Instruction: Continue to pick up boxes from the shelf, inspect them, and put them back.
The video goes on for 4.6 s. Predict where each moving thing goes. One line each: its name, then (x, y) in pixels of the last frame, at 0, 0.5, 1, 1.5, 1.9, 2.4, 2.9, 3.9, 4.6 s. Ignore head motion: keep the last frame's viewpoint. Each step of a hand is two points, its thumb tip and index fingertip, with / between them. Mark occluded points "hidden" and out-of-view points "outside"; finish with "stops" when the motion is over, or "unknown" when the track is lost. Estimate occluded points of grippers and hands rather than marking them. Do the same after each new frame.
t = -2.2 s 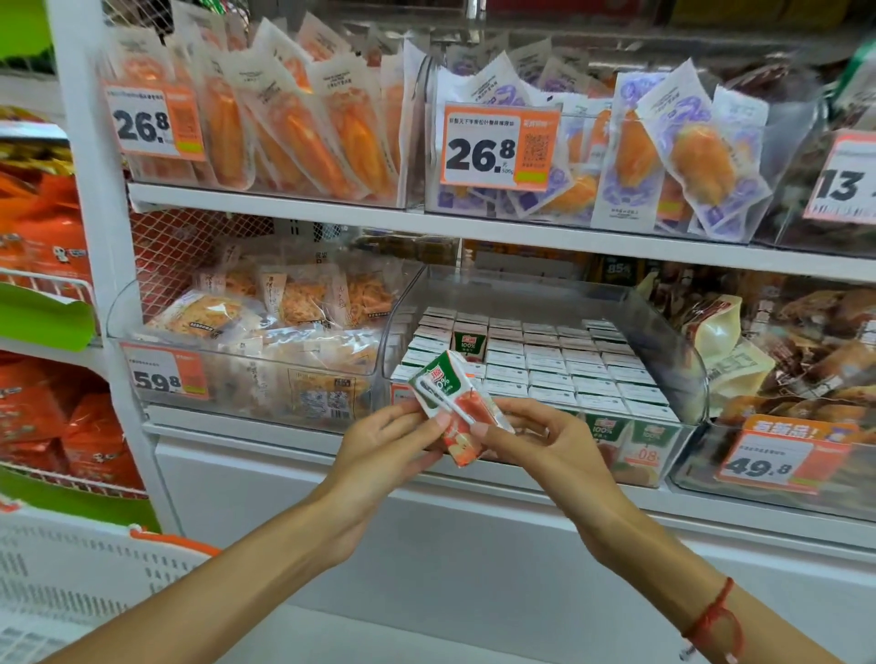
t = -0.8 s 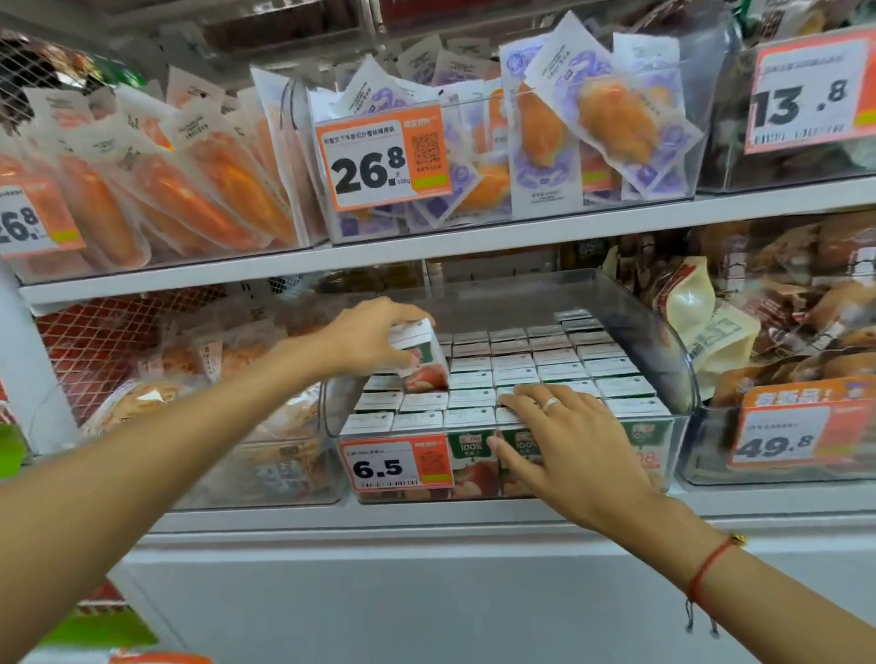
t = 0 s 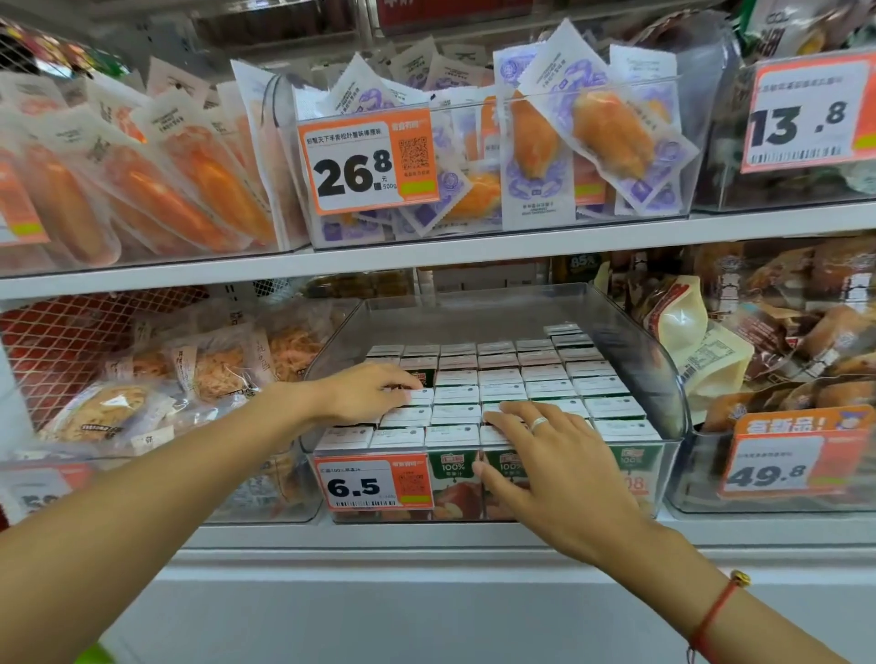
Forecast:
small apple juice carton: (418, 367) (414, 368) (417, 364) (391, 362) (389, 532) (389, 550) (383, 536) (360, 546) (390, 544)
left hand: (411, 389)/(422, 383) (428, 376)/(429, 353) (417, 365)/(417, 337) (385, 344)/(365, 317) (373, 473)/(375, 465) (368, 498)/(362, 480) (351, 522)/(376, 509) (349, 530)/(365, 493) (389, 542)/(381, 528)
right hand: (471, 461)/(480, 413) (504, 413)/(502, 417) (499, 414)/(503, 418) (483, 429)/(501, 409) (395, 473)/(372, 530) (392, 500)/(377, 524) (391, 506)/(375, 518) (377, 555)/(377, 515) (370, 621)/(412, 529)

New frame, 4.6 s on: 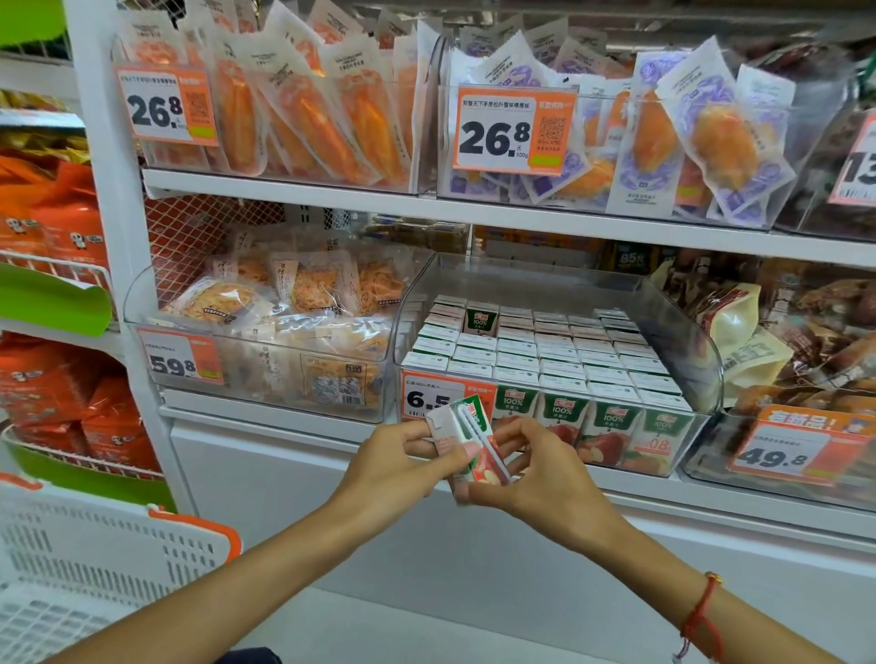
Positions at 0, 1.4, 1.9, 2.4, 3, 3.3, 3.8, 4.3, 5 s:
small apple juice carton: (469, 442) (478, 433) (468, 426) (481, 436) (476, 431) (484, 389) (472, 431) (467, 338) (478, 308)
left hand: (472, 439)/(466, 428) (462, 426)/(467, 389) (448, 411)/(446, 382) (473, 410)/(474, 424) (485, 424)/(455, 399) (500, 450)/(455, 344) (456, 401)/(459, 414) (456, 343)/(440, 303) (476, 304)/(495, 272)
right hand: (449, 492)/(483, 438) (496, 437)/(487, 391) (486, 460)/(478, 390) (496, 412)/(480, 423) (489, 408)/(464, 410) (486, 413)/(485, 379) (493, 461)/(470, 408) (539, 377)/(537, 353) (540, 386)/(538, 357)

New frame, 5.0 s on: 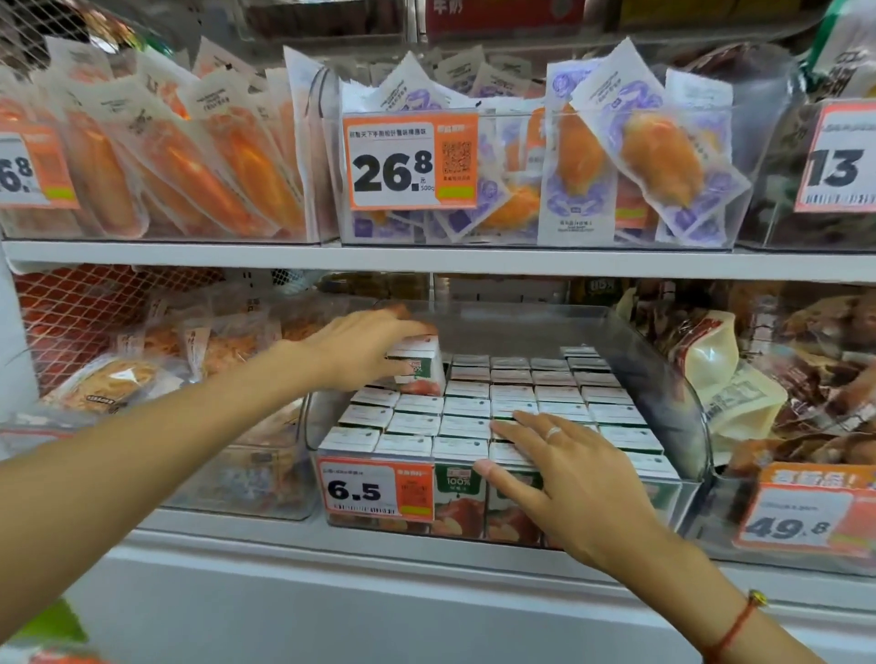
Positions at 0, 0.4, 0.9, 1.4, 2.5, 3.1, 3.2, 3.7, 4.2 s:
small apple juice carton: (416, 364) (425, 382) (425, 396) stops
small apple juice carton: (434, 366) (434, 366) (434, 366) (430, 364) (396, 531) (405, 545) (409, 541) (393, 517) (386, 538)
left hand: (413, 359)/(435, 320) (423, 381)/(444, 358) (425, 370)/(443, 370) (424, 365)/(442, 347) (384, 479)/(382, 425) (383, 530)/(398, 509) (388, 534)/(406, 519) (376, 505)/(394, 496) (389, 511)/(384, 482)
right hand: (483, 464)/(488, 418) (482, 463)/(488, 417) (503, 446)/(496, 423) (513, 444)/(500, 422) (446, 438)/(397, 472) (427, 486)/(399, 514) (432, 480)/(403, 506) (410, 543)/(400, 515) (378, 607)/(411, 521)

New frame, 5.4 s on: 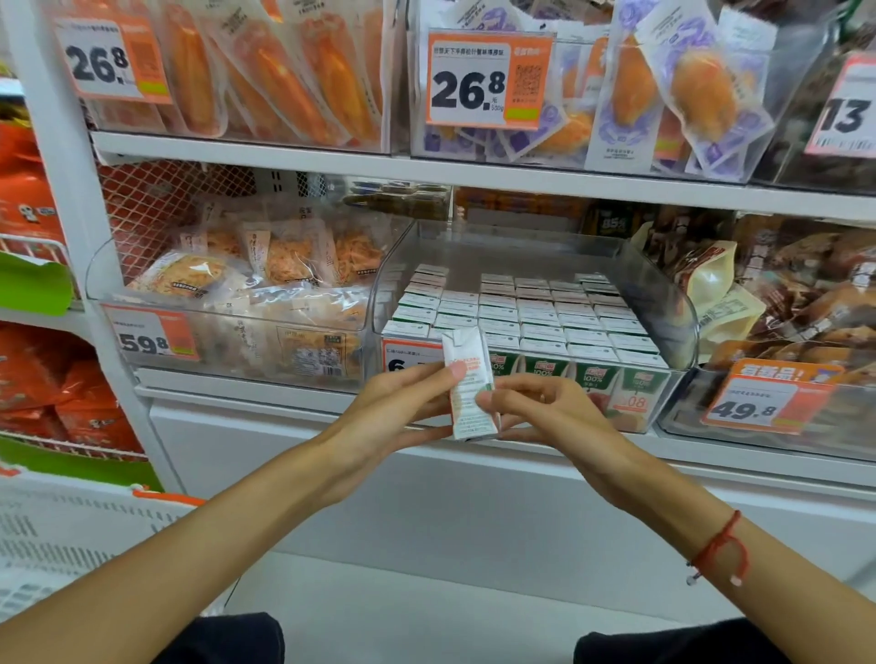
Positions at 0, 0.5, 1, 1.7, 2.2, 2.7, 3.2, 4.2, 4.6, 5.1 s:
small apple juice carton: (469, 382) (467, 411) (468, 387) (457, 373) (474, 391) (465, 395) (477, 349) (467, 246) (461, 263) (463, 286)
left hand: (462, 368)/(478, 365) (456, 390)/(464, 376) (462, 416)/(469, 368) (440, 357)/(435, 327) (457, 367)/(459, 386) (466, 383)/(463, 374) (452, 341)/(444, 322) (470, 255)/(472, 220) (459, 262)/(481, 232) (459, 284)/(471, 273)
right hand: (474, 399)/(471, 395) (483, 387)/(488, 389) (496, 380)/(480, 359) (478, 411)/(477, 330) (504, 366)/(479, 374) (491, 369)/(471, 372) (483, 371)/(485, 348) (544, 333)/(531, 324) stops

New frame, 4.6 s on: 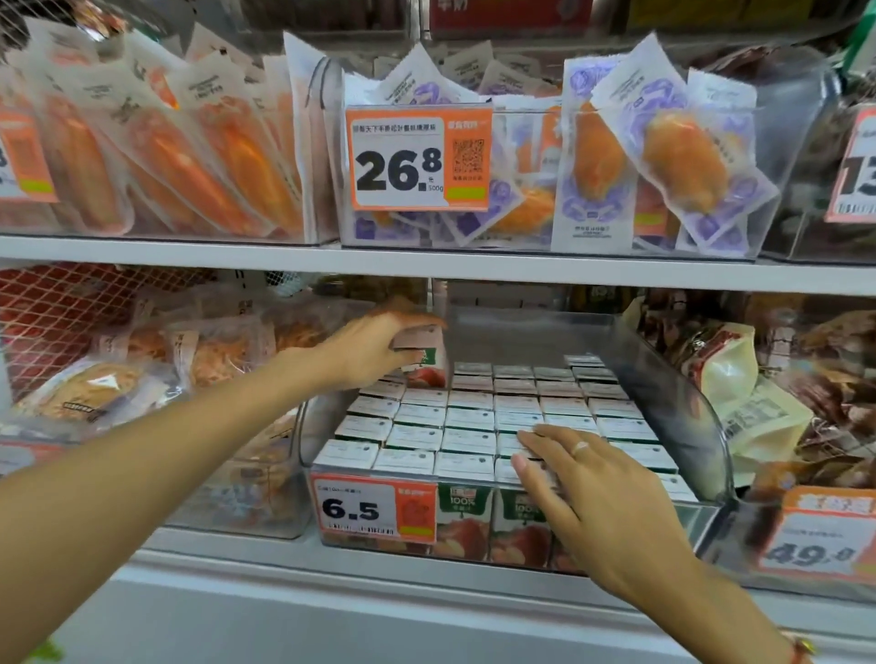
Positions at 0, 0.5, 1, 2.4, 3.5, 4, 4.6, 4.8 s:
small apple juice carton: (423, 356) (431, 379) stops
small apple juice carton: (463, 511) (463, 511) (463, 511) (419, 488) outside outside (316, 661) outside
left hand: (421, 356)/(445, 319) (425, 378)/(440, 362) (426, 379)/(445, 370) (341, 451)/(303, 389) (410, 578)/(430, 566) (393, 568)/(409, 556) (388, 559)/(395, 542) (390, 581)/(400, 547)
right hand: (525, 462)/(508, 430) (526, 463)/(506, 426) (522, 456)/(507, 427) (463, 446)/(468, 421) (430, 517)/(416, 528) (421, 577)/(402, 539) outside/(400, 585) (396, 563)/(405, 596)

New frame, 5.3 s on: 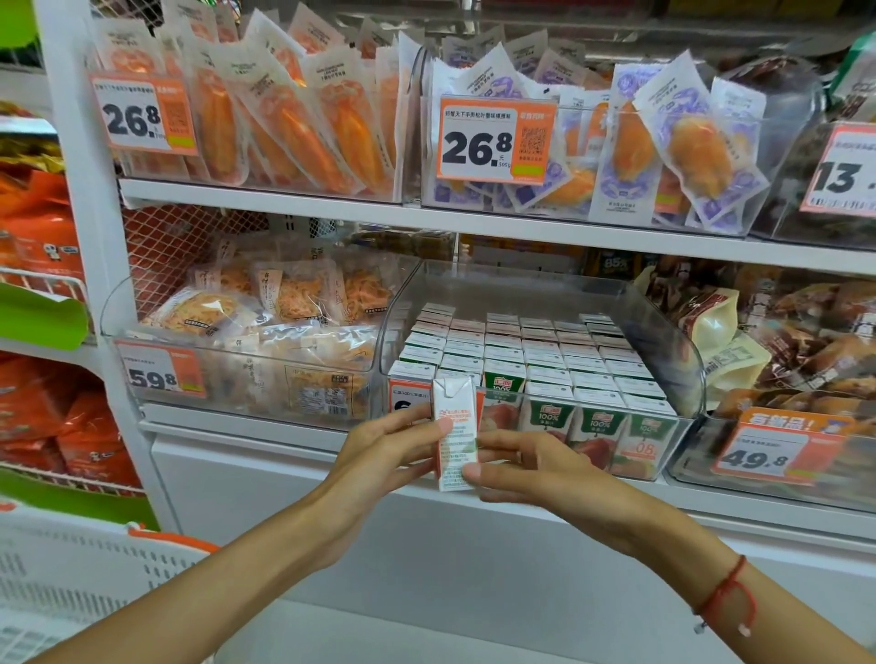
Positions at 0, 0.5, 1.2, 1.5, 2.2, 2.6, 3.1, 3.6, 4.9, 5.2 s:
small apple juice carton: (456, 433) (453, 442) (470, 438) (479, 411) (455, 438) (463, 444) (453, 395) (483, 413) (503, 379) (502, 404)
left hand: (451, 422)/(460, 408) (452, 428)/(440, 413) (455, 431)/(456, 388) (456, 431)/(464, 380) (438, 421)/(442, 394) (443, 428)/(450, 448) (440, 392)/(418, 350) (439, 394)/(455, 408) (515, 363)/(526, 323) (510, 384)/(523, 358)
right hand: (457, 469)/(444, 442) (436, 484)/(471, 439) (497, 423)/(482, 390) (502, 437)/(493, 386) (484, 455)/(462, 396) (493, 422)/(474, 441) (480, 421)/(468, 374) (481, 442)/(483, 389) (547, 409)/(556, 370) (546, 409)/(556, 370)

